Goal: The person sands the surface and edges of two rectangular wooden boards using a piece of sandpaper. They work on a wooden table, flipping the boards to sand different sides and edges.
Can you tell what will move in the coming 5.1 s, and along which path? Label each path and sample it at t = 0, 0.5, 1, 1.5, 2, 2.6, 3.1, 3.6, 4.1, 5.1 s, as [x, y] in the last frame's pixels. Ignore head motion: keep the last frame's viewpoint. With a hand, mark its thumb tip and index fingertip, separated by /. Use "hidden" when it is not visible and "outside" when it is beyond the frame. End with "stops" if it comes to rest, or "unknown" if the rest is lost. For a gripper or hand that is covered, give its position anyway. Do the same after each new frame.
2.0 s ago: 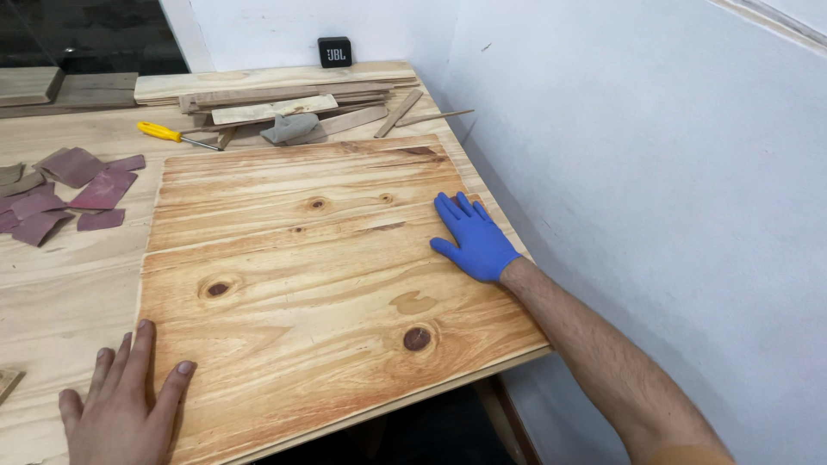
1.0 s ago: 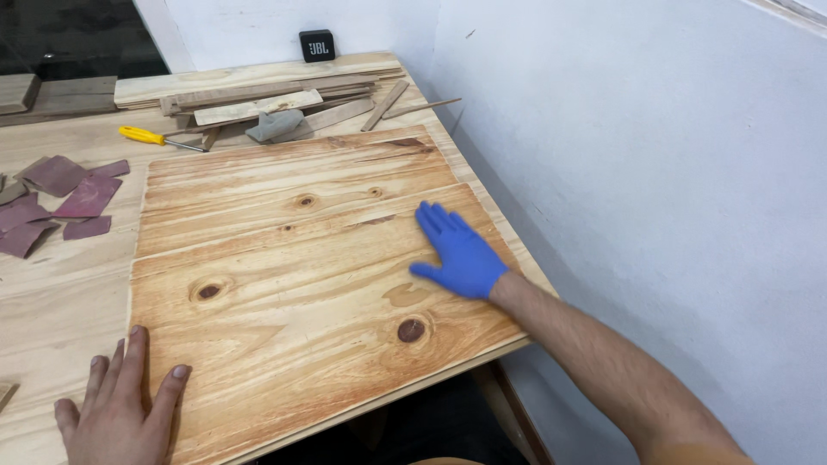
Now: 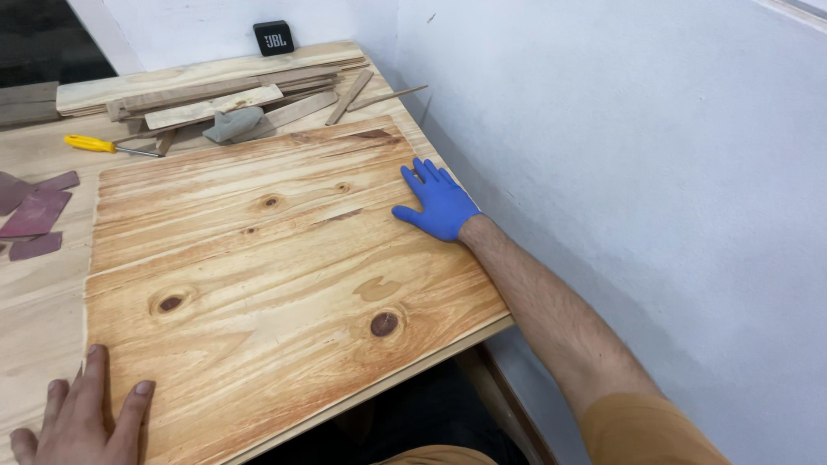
left hand: [144, 383]/[95, 348] [142, 378]/[94, 346] [143, 380]/[96, 346] [148, 380]/[99, 344] [152, 383]/[103, 345] [152, 382]/[101, 346] [152, 383]/[99, 345] [149, 380]/[95, 343] [139, 381]/[88, 346] outside
right hand: [393, 213]/[404, 168] [392, 312]/[382, 243] [372, 386]/[343, 301] [348, 307]/[351, 236] [339, 238]/[354, 189] [316, 264]/[318, 207] [297, 293]/[270, 249] outside/[222, 402] [239, 355]/[216, 283] [204, 456]/[160, 381]

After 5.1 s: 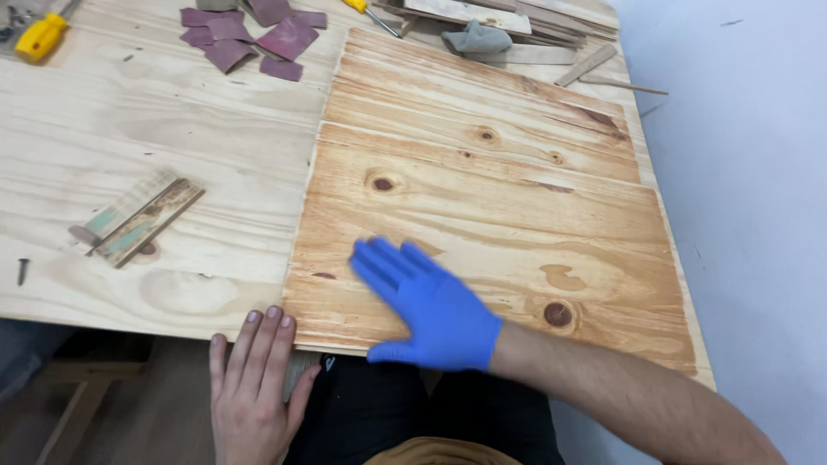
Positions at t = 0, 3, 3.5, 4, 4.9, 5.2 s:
purple sandpaper piece: hidden [559, 264] [543, 264] [526, 264] [504, 219] [487, 221]
right hand: [364, 341]/[353, 255] [518, 347]/[552, 268] [514, 278]/[542, 211] [499, 354]/[522, 263] [462, 304]/[496, 221] [489, 233]/[518, 175]

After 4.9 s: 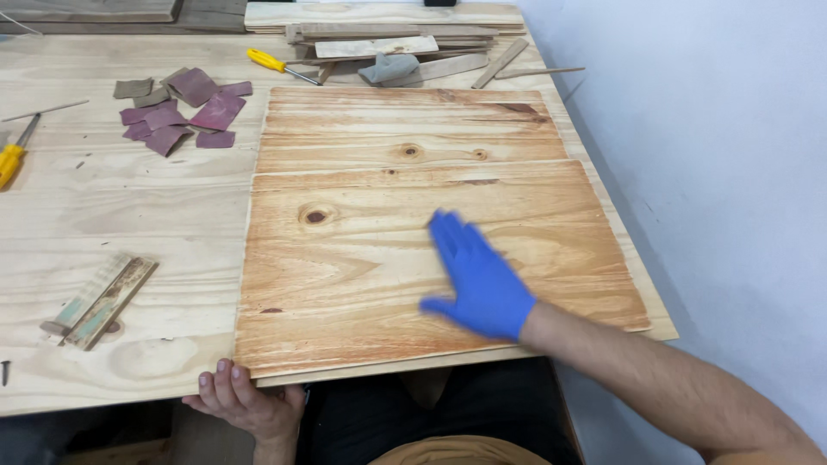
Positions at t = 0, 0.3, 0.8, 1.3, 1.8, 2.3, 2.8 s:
purple sandpaper piece: [437, 218] [420, 224] [390, 234] [358, 245] hidden hidden hidden
right hand: [420, 307]/[430, 222] [431, 234]/[445, 176] [401, 266]/[402, 196] [363, 335]/[352, 251] [337, 439]/[309, 329] [274, 435]/[250, 328] [255, 414]/[240, 310]

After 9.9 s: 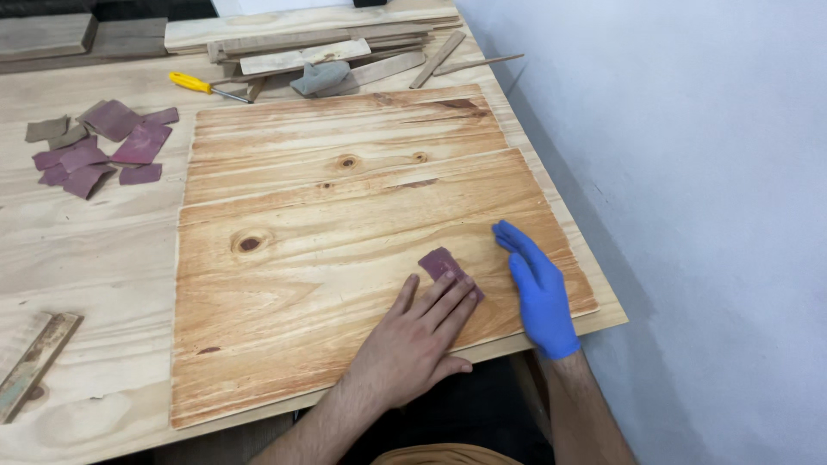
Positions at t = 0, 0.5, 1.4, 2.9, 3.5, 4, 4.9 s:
stained wooden board with two large dark knots: [372, 262] [372, 262] [372, 262] [376, 182] [358, 127] [354, 130] [353, 137]
purple sandpaper piece: [448, 273] [355, 206] hidden hidden hidden hidden [367, 54]
left hand: [474, 369]/[475, 293] [409, 283]/[385, 212] [375, 385]/[324, 304] [296, 193]/[244, 176] [311, 83]/[234, 33] [310, 86]/[230, 38] [313, 88]/[229, 41]
right hand: [503, 260]/[498, 226] [482, 293]/[500, 239] [381, 393]/[379, 303] [518, 177]/[465, 106] [369, 52]/outside [343, 64]/[300, 1] [351, 150]/[344, 61]

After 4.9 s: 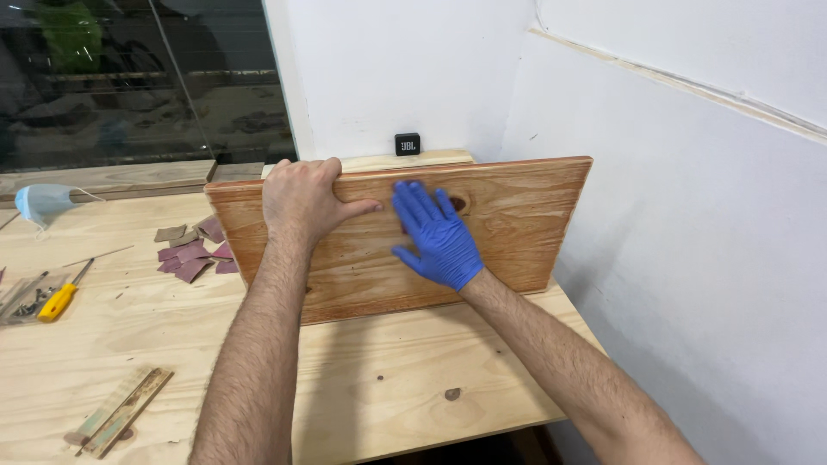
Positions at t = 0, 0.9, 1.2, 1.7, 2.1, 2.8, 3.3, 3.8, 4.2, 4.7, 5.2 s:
purple sandpaper piece: [411, 189] [459, 216] [540, 160] [593, 161] [496, 176] [470, 176] [450, 177] [552, 161] [491, 160] [467, 188] [569, 171]
left hand: [377, 208]/[331, 181] [377, 210]/[333, 184] [377, 211]/[333, 186] [377, 213]/[335, 189] [377, 213]/[333, 189] [374, 215]/[332, 188] [375, 212]/[332, 186] [375, 215]/[333, 188] [376, 202]/[332, 187] [371, 189]/[327, 191] [368, 174]/[324, 197]
right hand: [394, 250]/[396, 193] [449, 266]/[452, 221] [486, 217]/[521, 169] [528, 209]/[572, 165] [463, 237]/[481, 184] [363, 226]/[375, 163] [426, 242]/[433, 189] [483, 213]/[533, 166] [432, 224]/[472, 169] [429, 248]/[449, 198] [551, 177]/[564, 153]

